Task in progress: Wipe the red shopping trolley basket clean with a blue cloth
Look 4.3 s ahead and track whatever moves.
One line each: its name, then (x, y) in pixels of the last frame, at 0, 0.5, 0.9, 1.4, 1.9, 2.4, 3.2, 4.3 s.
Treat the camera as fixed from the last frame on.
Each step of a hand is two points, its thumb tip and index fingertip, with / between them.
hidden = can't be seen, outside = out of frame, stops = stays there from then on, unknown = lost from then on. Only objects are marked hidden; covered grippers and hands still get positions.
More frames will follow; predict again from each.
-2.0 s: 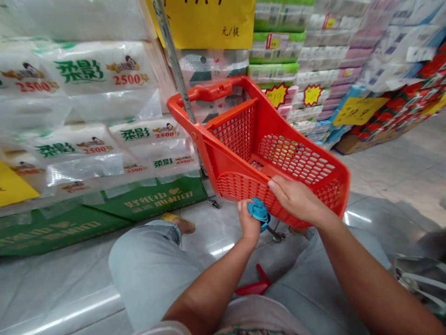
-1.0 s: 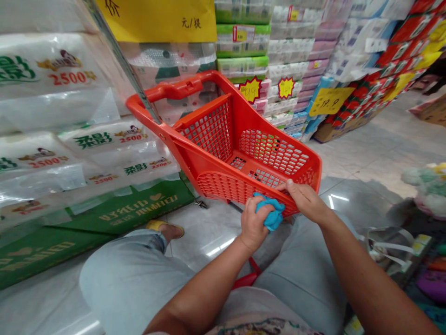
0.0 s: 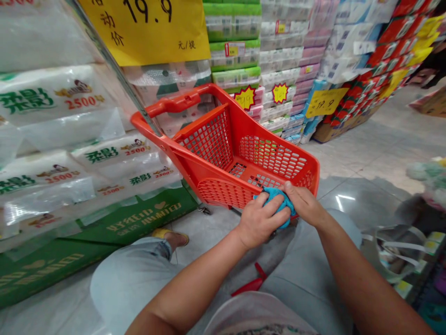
red shopping trolley: (231, 162) (239, 161) (242, 164) (240, 165) (236, 161) (242, 174) (235, 169) hidden
blue cloth: (277, 204) (235, 180) (219, 174) (226, 193) (227, 197) (227, 219) (200, 192) (198, 263)
left hand: (283, 215)/(286, 212) (230, 177)/(235, 170) (211, 172)/(219, 164) (223, 194)/(226, 186) (232, 202)/(227, 192) (230, 216)/(223, 211) (200, 187)/(196, 182) (201, 259)/(190, 245)
right hand: (284, 185)/(275, 202) (270, 199)/(270, 206) (265, 206)/(272, 207) (266, 203)/(271, 210) (272, 198)/(274, 215) (258, 235)/(251, 237) (259, 189)/(262, 177) unknown

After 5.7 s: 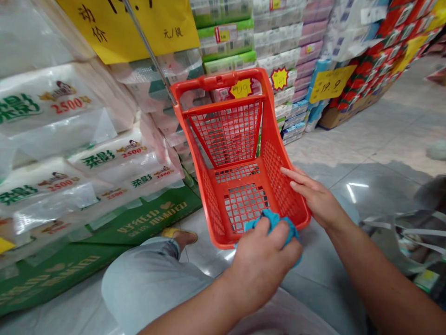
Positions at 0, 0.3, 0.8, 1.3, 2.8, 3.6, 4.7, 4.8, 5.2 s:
red shopping trolley: (240, 167) (239, 166) (236, 167) (232, 155) (222, 148) (217, 148) (219, 152) (222, 153) (228, 160)
blue cloth: (273, 230) (257, 234) (256, 234) (233, 198) (184, 114) (201, 108) (206, 108) (211, 103) (216, 105)
left hand: (289, 251)/(290, 249) (273, 252)/(274, 250) (245, 231)/(259, 221) (232, 175)/(233, 170) (183, 132)/(166, 114) (187, 146)/(194, 148) (176, 118)/(182, 106) (178, 114)/(186, 108) (192, 114)/(197, 110)
right hand: (290, 182)/(280, 170) (289, 181)/(280, 170) (282, 200)/(270, 186) (238, 184)/(234, 169) (194, 117)/(184, 109) (205, 110)/(199, 106) (210, 107)/(207, 105) (211, 108)/(208, 103) (217, 113)/(212, 101)

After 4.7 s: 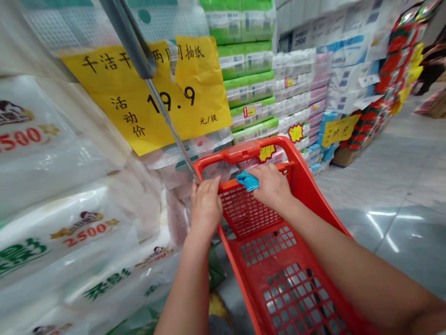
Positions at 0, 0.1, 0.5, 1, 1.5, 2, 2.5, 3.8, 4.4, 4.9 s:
red shopping trolley: (275, 242) (278, 243) (286, 250) (281, 249) (292, 252) (286, 244) (282, 245) (282, 242) (278, 244) (277, 246)
blue cloth: (248, 181) (254, 175) (260, 177) (247, 195) (250, 196) (237, 209) (282, 182) (288, 197) (275, 205) (258, 209)
left hand: (216, 197)/(221, 181) (219, 192)/(224, 181) (233, 189)/(235, 181) (243, 181)/(236, 182) (244, 181)/(237, 182) (243, 180)/(237, 180) (253, 174)/(244, 177) (286, 163)/(269, 166) (270, 175)/(264, 164) (245, 184)/(234, 178)
right hand: (255, 181)/(248, 176) (255, 181)/(249, 174) (262, 186)/(255, 172) (254, 201)/(248, 187) (241, 205)/(238, 194) (246, 211)/(241, 202) (275, 191)/(276, 178) (279, 204)/(285, 194) (274, 210)/(276, 200) (262, 216)/(263, 203)

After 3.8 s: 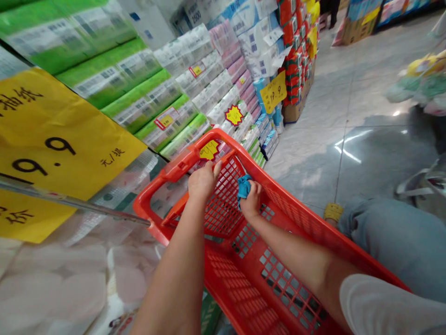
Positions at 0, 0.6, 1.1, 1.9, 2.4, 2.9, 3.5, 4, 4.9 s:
blue cloth: (244, 188) (238, 200) (225, 212) (202, 236) (216, 206) (220, 225) (247, 208) (222, 251) (230, 260)
left hand: (220, 164)/(211, 171) (212, 182)/(205, 173) (192, 205)/(182, 201) (193, 204)/(183, 201) (193, 203)/(184, 199) (195, 201)/(185, 198) (194, 199)/(185, 198) (197, 197)/(188, 198) (198, 199)/(188, 195)
right hand: (240, 198)/(240, 186) (239, 205)/(238, 195) (231, 217)/(227, 204) (200, 236)/(194, 228) (216, 217)/(210, 206) (228, 222)/(222, 213) (246, 214)/(246, 206) (229, 249)/(225, 239) (230, 267)/(224, 260)

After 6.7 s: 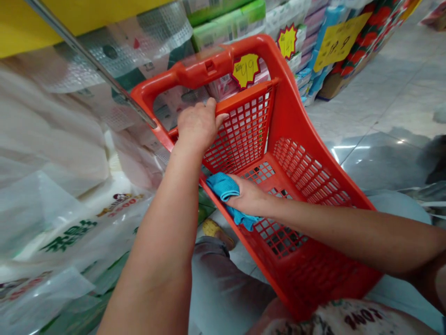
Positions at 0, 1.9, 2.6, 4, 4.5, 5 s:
red shopping trolley: (256, 177) (263, 189) (262, 193) (264, 194) (266, 193) (268, 191)
blue cloth: (229, 195) (304, 295) (307, 282) hidden hidden (327, 263)
left hand: (226, 117)/(212, 107) (251, 200)/(250, 190) (286, 236)/(282, 226) (297, 253)/(300, 242) (280, 258)/(276, 253) outside
right hand: (227, 205)/(219, 195) (290, 290)/(283, 291) (307, 290)/(302, 293) unknown

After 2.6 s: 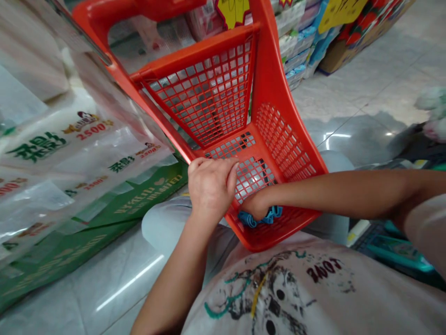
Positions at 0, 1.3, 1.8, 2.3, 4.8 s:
red shopping trolley: (223, 130) (225, 132) (227, 132) (231, 134) (238, 146)
blue cloth: (258, 217) hidden hidden (276, 202) (296, 160)
left hand: (238, 167)/(239, 163) (245, 181)/(251, 176) (233, 187)/(232, 187) (258, 241)/(240, 243) (232, 203)/(220, 215)

